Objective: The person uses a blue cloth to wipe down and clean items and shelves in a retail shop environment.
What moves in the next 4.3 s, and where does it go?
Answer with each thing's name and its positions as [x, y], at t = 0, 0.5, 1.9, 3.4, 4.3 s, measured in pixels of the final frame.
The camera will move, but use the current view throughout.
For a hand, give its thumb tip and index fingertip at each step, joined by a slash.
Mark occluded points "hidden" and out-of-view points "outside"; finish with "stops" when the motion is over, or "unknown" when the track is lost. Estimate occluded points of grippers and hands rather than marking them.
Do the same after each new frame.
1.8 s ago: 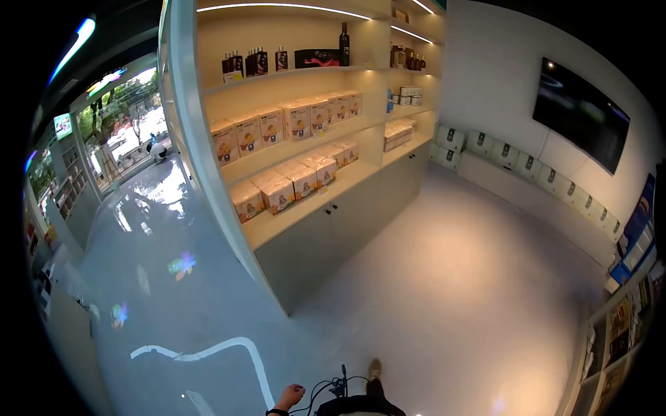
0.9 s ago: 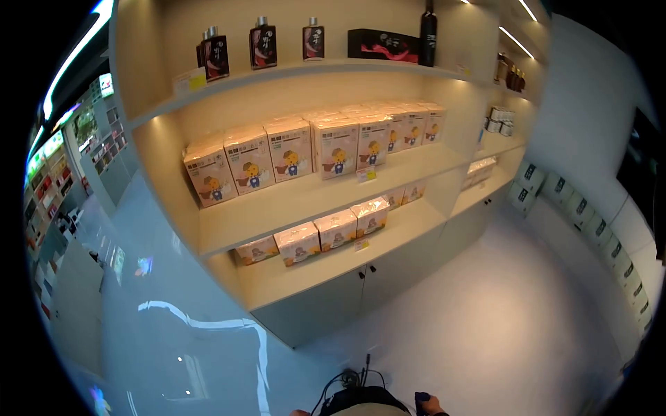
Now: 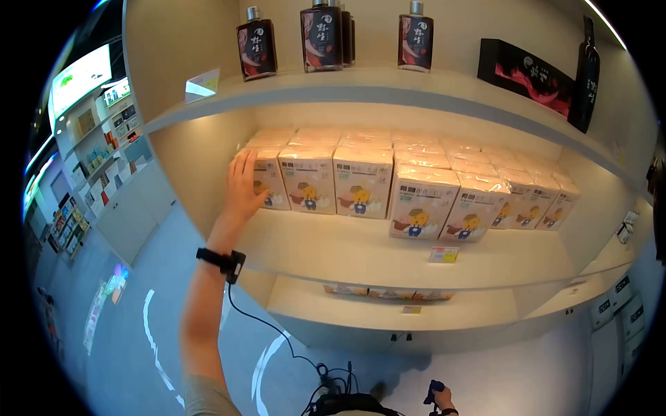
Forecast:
blue cloth: [434, 390] outside [251, 291] [233, 348] [314, 351]
wrapped peach cartoon box: [265, 182] [264, 199] [271, 269] [236, 309] [240, 218]
left hand: [264, 185]/[255, 151] [250, 202]/[245, 172] [248, 284]/[249, 268] [227, 289]/[258, 280] [209, 220]/[216, 213]
right hand: [430, 389]/[433, 385] outside [250, 299]/[236, 277] [230, 360]/[222, 333] [319, 358]/[311, 336]

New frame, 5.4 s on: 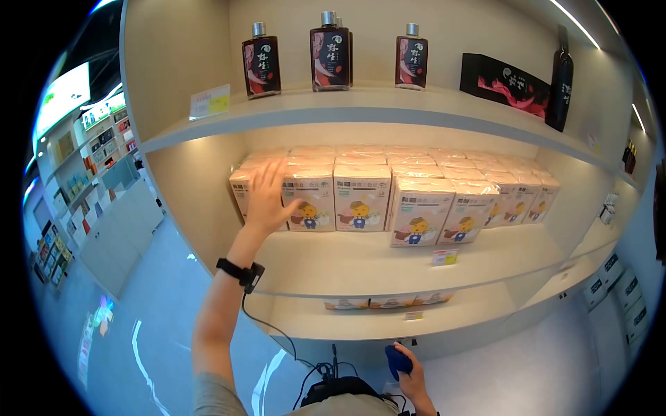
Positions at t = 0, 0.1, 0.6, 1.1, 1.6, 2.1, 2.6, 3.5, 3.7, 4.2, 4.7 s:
blue cloth: [398, 361] [401, 360] [405, 354] [358, 312] [287, 317] [290, 305] [303, 318] [354, 365] [366, 366] [362, 362] [387, 358]
wrapped peach cartoon box: [309, 200] [311, 199] [304, 227] [304, 267] [289, 289] [271, 317] [267, 318] [298, 222] [302, 210] [307, 204] [306, 200]
left hand: [295, 197]/[285, 159] [305, 201]/[297, 167] [295, 240]/[285, 200] [294, 271]/[282, 254] [253, 299]/[274, 285] [258, 338]/[255, 306] [212, 307]/[235, 290] [277, 214]/[272, 196] [299, 226]/[268, 186] [290, 216]/[290, 194] [321, 238]/[322, 216]
right hand: [399, 366]/[397, 346] [403, 365]/[401, 344] [405, 357]/[404, 338] [347, 315]/[353, 296] [289, 326]/[272, 302] [287, 324]/[278, 294] [297, 328]/[301, 293] [353, 361]/[349, 353] [367, 360]/[364, 353] [365, 357]/[362, 353] [387, 352]/[381, 348]

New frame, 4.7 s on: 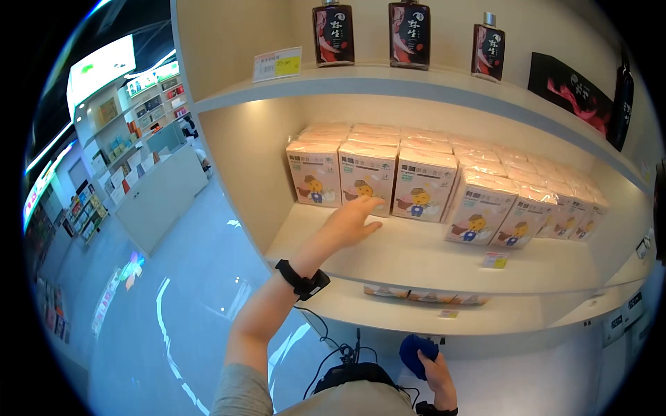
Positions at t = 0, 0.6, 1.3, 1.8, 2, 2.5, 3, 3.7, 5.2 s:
blue cloth: [417, 355] [457, 363] [475, 345] [450, 346] [410, 354] [361, 307] [333, 321] [309, 316] [407, 364]
wrapped peach cartoon box: [424, 187] [428, 190] [419, 293] [397, 334] [360, 326] [328, 300] [318, 288] [364, 304] [414, 208]
left hand: [378, 221]/[381, 198] [429, 188]/[434, 151] [417, 312]/[404, 275] [388, 366]/[344, 320] [367, 346]/[341, 321] [341, 328]/[335, 301] [305, 311]/[314, 289] [320, 326]/[311, 302] [399, 199]/[394, 180]
right hand: [419, 349]/[414, 343] [458, 358]/[452, 350] [477, 343]/[472, 332] [428, 349]/[430, 329] [400, 346]/[401, 334] [349, 323]/[347, 294] [331, 326]/[319, 308] [319, 332]/[307, 300] [418, 357]/[405, 346]

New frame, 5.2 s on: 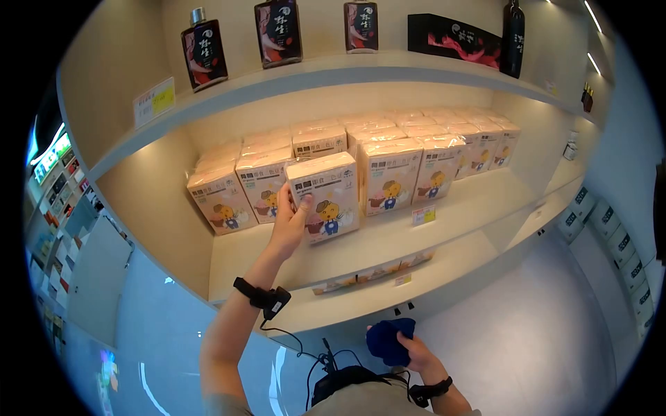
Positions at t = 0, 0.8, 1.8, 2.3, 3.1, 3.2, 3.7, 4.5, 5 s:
blue cloth: [389, 341] [424, 319] [443, 314] [442, 315] [469, 281] [461, 288] [416, 304] [371, 333] [348, 380]
wrapped peach cartoon box: [326, 199] [332, 176] [330, 173] stops
wrapped peach cartoon box: [391, 178] [391, 178] [391, 178] [391, 176] [362, 256] [390, 275] [357, 307] [304, 369] [287, 359]
left hand: [309, 196]/[298, 179] [335, 187]/[322, 145] [336, 185]/[311, 148] [389, 178]/[388, 141] [380, 268]/[336, 249] [402, 282]/[363, 267] [358, 334]/[346, 309] [292, 405]/[266, 364] [228, 372]/[246, 341]
right hand: [396, 330]/[379, 326] [429, 309]/[414, 311] [445, 305]/[435, 309] [446, 306]/[435, 310] [459, 291]/[460, 270] [447, 300]/[457, 273] [409, 328]/[407, 300] [361, 345]/[347, 322] [342, 390]/[334, 363]

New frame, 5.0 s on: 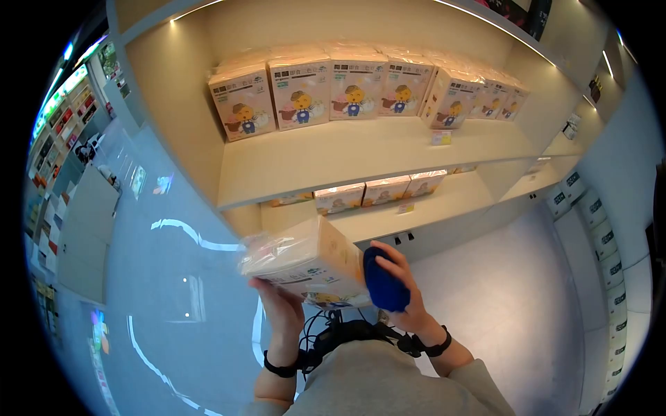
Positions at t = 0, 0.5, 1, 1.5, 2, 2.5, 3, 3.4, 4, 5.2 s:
blue cloth: [384, 280] [336, 283] [383, 295] [449, 263] [450, 245] [450, 244] [465, 247] [463, 248] [514, 226] [514, 191]
wrapped peach cartoon box: [307, 266] [307, 310] [307, 188] [407, 99] [405, 96] [431, 88] stops
wrapped peach cartoon box: [456, 102] [456, 102] [456, 102] [456, 102] [456, 102] [456, 99] [459, 101] [484, 82] [502, 193] [468, 195]
left hand: [243, 282]/[261, 247] [242, 295]/[278, 258] [265, 210]/[262, 172] [402, 86]/[384, 74] [404, 106]/[385, 75] [464, 91]/[464, 60] [466, 100]/[474, 71] [493, 95]/[497, 66] [519, 180]/[498, 141] [486, 199]/[469, 186]
right hand: [374, 295]/[374, 256] [337, 300]/[311, 278] [385, 297]/[373, 289] [450, 258]/[440, 253] [451, 242]/[440, 242] [451, 239]/[442, 241] [464, 245]/[458, 243] [463, 247]/[457, 243] [510, 213]/[492, 205] [502, 213]/[510, 182]

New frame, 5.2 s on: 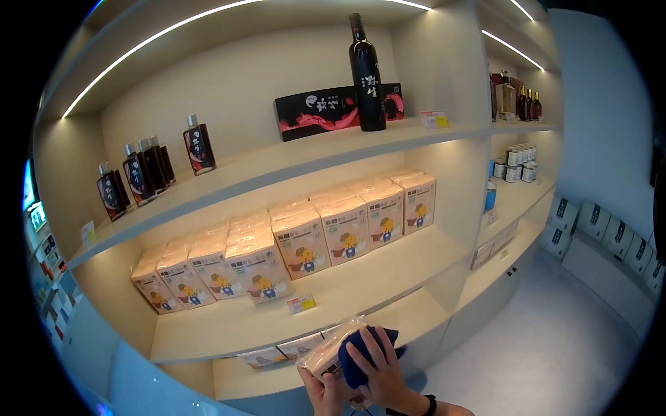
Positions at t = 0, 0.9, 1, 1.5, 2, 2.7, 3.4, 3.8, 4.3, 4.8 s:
blue cloth: [364, 356] outside outside outside outside [421, 339] [431, 347] [422, 349] [436, 355] [436, 353]
wrapped peach cartoon box: [331, 359] [344, 411] outside outside outside [368, 228] [337, 238] [358, 227] stops
wrapped peach cartoon box: [302, 244] [302, 244] [302, 244] [302, 244] [302, 244] [302, 244] [302, 244] [302, 244] [348, 231] [358, 210]
left hand: [320, 372]/[313, 356] outside outside outside outside [327, 254]/[317, 218] [296, 251]/[293, 225] [344, 232]/[334, 201] [343, 229]/[340, 200] [361, 222]/[352, 184]
right hand: [349, 382]/[344, 352] outside outside outside outside [423, 330]/[415, 328] [431, 338]/[427, 335] [422, 341]/[418, 340] [436, 346]/[431, 342] [436, 344]/[431, 341]

